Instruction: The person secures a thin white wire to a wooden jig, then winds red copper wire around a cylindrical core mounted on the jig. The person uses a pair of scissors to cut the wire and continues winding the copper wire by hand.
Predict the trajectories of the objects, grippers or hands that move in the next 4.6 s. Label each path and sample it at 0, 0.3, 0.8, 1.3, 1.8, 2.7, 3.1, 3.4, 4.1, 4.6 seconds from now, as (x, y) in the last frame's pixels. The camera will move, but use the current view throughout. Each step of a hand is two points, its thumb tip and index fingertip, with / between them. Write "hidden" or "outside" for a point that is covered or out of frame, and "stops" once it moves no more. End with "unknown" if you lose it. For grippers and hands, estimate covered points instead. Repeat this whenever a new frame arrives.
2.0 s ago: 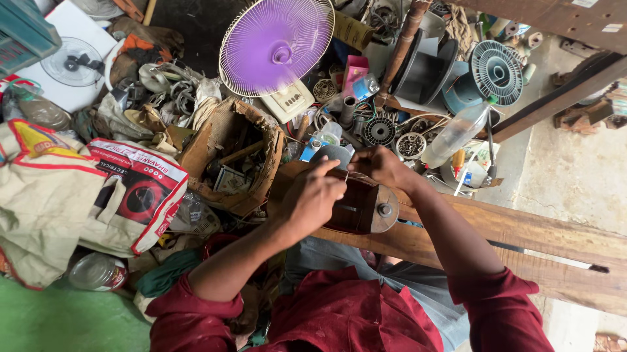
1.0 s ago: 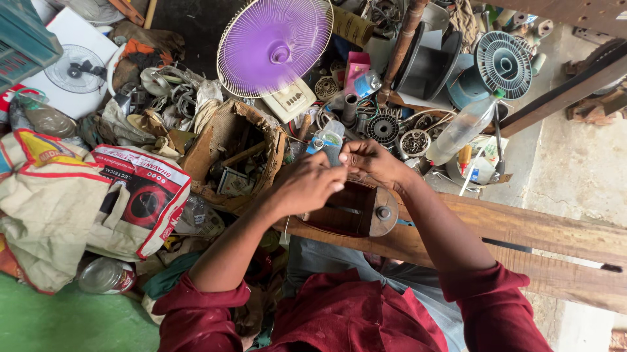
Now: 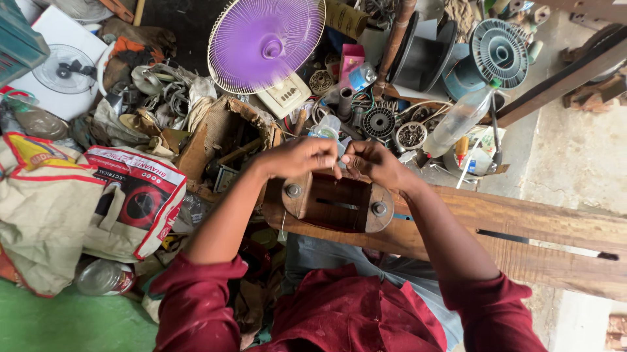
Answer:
thin white wire: (342, 162) (348, 173) (358, 192) (351, 182) (357, 164) (337, 173) (340, 183) (337, 182) stops
left hand: (336, 162)/(329, 167) (343, 145)/(343, 151) (353, 160)/(349, 164) (353, 164)/(351, 166) (349, 187)/(344, 184) (343, 203)/(341, 201) (336, 204)/(337, 201) (334, 204)/(332, 202) stops
right hand: (344, 160)/(350, 170) (347, 195)/(346, 195) (344, 226)/(345, 220) (379, 215)/(360, 202) (357, 135)/(360, 147) (334, 134)/(338, 146) (336, 139)/(343, 151) (330, 153)/(341, 161) (365, 182)/(340, 179) (351, 188)/(342, 183)

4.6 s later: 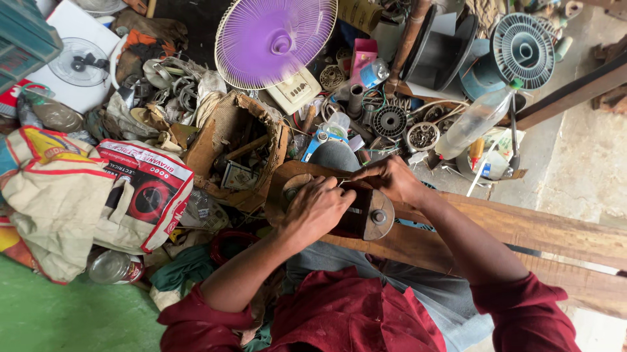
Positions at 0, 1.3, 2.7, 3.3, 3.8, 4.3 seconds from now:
thin white wire: (346, 182) (354, 172) (366, 166) (365, 167) (353, 164) (358, 167)
left hand: (343, 199)/(341, 198) (349, 171)/(341, 163) (343, 161)/(347, 152) (346, 164)/(343, 167) (361, 153)/(367, 151) (360, 161)/(363, 157)
right hand: (361, 183)/(353, 178) (364, 176)/(359, 173) (389, 174)/(382, 166) (367, 156)/(366, 150) (366, 146)/(365, 141) (382, 143)/(383, 143)

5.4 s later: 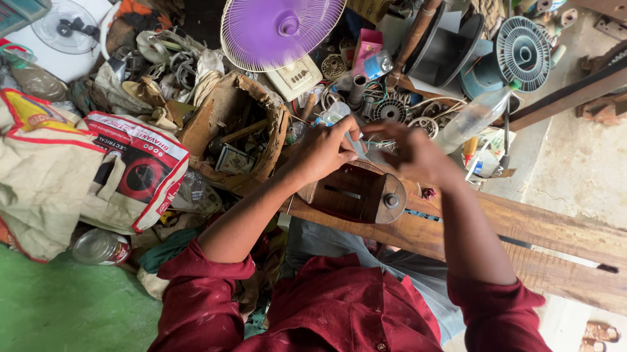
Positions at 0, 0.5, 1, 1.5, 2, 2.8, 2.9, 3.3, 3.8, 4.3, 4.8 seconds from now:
thin white wire: (359, 152) (359, 157) (365, 166) (370, 168) (371, 168) (365, 166) (360, 162) (351, 158) (354, 158) (349, 163) (349, 165)
left hand: (355, 154)/(352, 138) (347, 156)/(354, 145) (350, 149)/(352, 149) (346, 164)/(349, 167) (345, 156)/(343, 163) (352, 164)/(346, 164) (356, 162)/(352, 158) (360, 153)/(352, 149) (356, 153)/(350, 151) (356, 152)/(350, 147) (351, 160)/(352, 154)
right hand: (381, 156)/(368, 132) (366, 156)/(361, 150) (367, 161)/(360, 150) (364, 164)/(355, 160) (367, 166)/(356, 159) (365, 164)/(360, 158) (360, 162)/(357, 159) (354, 168)/(354, 164) (360, 165)/(362, 162) (358, 176)/(361, 170) (357, 176)/(356, 172)

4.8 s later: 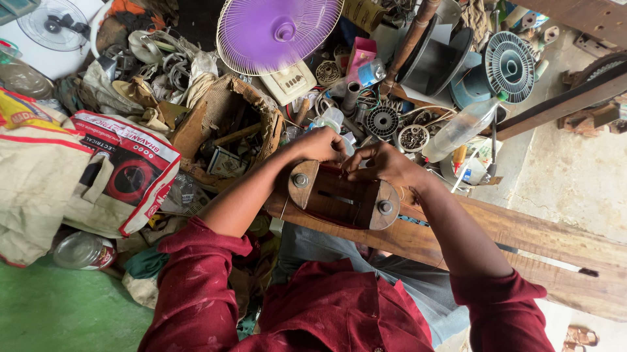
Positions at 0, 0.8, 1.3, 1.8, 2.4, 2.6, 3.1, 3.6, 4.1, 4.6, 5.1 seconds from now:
thin white wire: (343, 168) (346, 164) (349, 159) (347, 159) (349, 163) (347, 160) (339, 160) (351, 155) (351, 155) (351, 158) (352, 164)
left hand: (345, 163)/(346, 157) (345, 161)/(346, 154) (339, 173)/(334, 169) (333, 168)/(328, 170) (328, 163)/(336, 157) (330, 171)/(335, 156) (340, 156)/(339, 138) (351, 156)/(351, 138) (350, 159)/(353, 139) (344, 162)/(351, 148) (342, 174)/(342, 161)
right hand: (351, 179)/(349, 176) (351, 170)/(351, 168) (350, 166)/(349, 160) (344, 162)/(348, 159) (360, 173)/(362, 167) (351, 157)/(348, 155) (346, 168)/(342, 165) (356, 164)/(357, 161) (358, 166)/(357, 160) (358, 169)/(354, 166) (356, 169)/(352, 164)

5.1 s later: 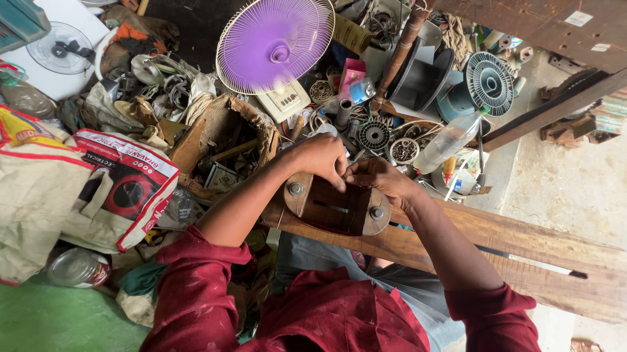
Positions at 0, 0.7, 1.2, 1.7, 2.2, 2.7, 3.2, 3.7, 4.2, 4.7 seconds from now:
thin white wire: (346, 178) (342, 176) (343, 176) (348, 173) (342, 168) (342, 167) (346, 182) (347, 189) (346, 194) (347, 200)
left hand: (336, 188)/(336, 176) (335, 174)/(335, 169) (337, 170)/(334, 166) (344, 179)/(337, 173) (345, 162)/(337, 161) (342, 163)/(338, 161) (353, 167)/(346, 167) (359, 167)/(353, 173) (356, 175)/(348, 181) (353, 177)/(347, 181)
right hand: (349, 182)/(346, 178) (347, 176)/(345, 173) (344, 175)/(344, 173) (344, 175)/(345, 172) (347, 173)/(347, 169) (344, 174)/(348, 172) (360, 209)/(349, 198) (340, 222)/(339, 212) (332, 222)/(337, 217) (337, 235)/(332, 227)

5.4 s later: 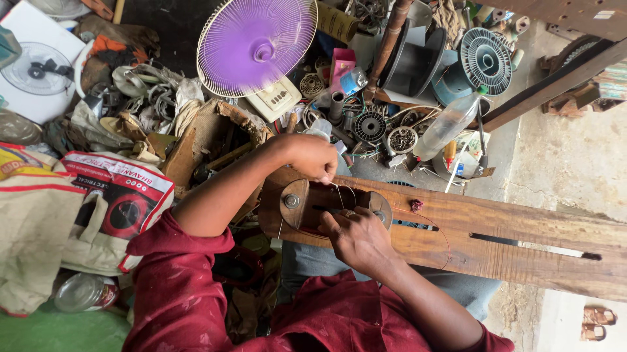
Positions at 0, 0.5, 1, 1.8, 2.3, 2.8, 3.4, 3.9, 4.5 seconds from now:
thin white wire: (343, 193) (344, 198) (343, 197) (343, 194) (346, 195) (338, 182) (350, 190) (388, 206) (388, 206)
left hand: (322, 183)/(324, 182) (329, 194)/(337, 193) (333, 193)/(334, 190) (334, 180)/(330, 174) (345, 178)/(340, 174) (322, 167)/(322, 162) (326, 192)/(328, 182) (344, 187)/(344, 183) (460, 292)/(465, 282)
right hand: (335, 231)/(325, 219) (326, 233)/(323, 223) (324, 231)/(326, 226) (334, 227)/(331, 225) (340, 229)/(335, 227) (363, 136)/(363, 120) (497, 201)/(523, 182) (449, 312)/(451, 315) (367, 289)/(379, 302)

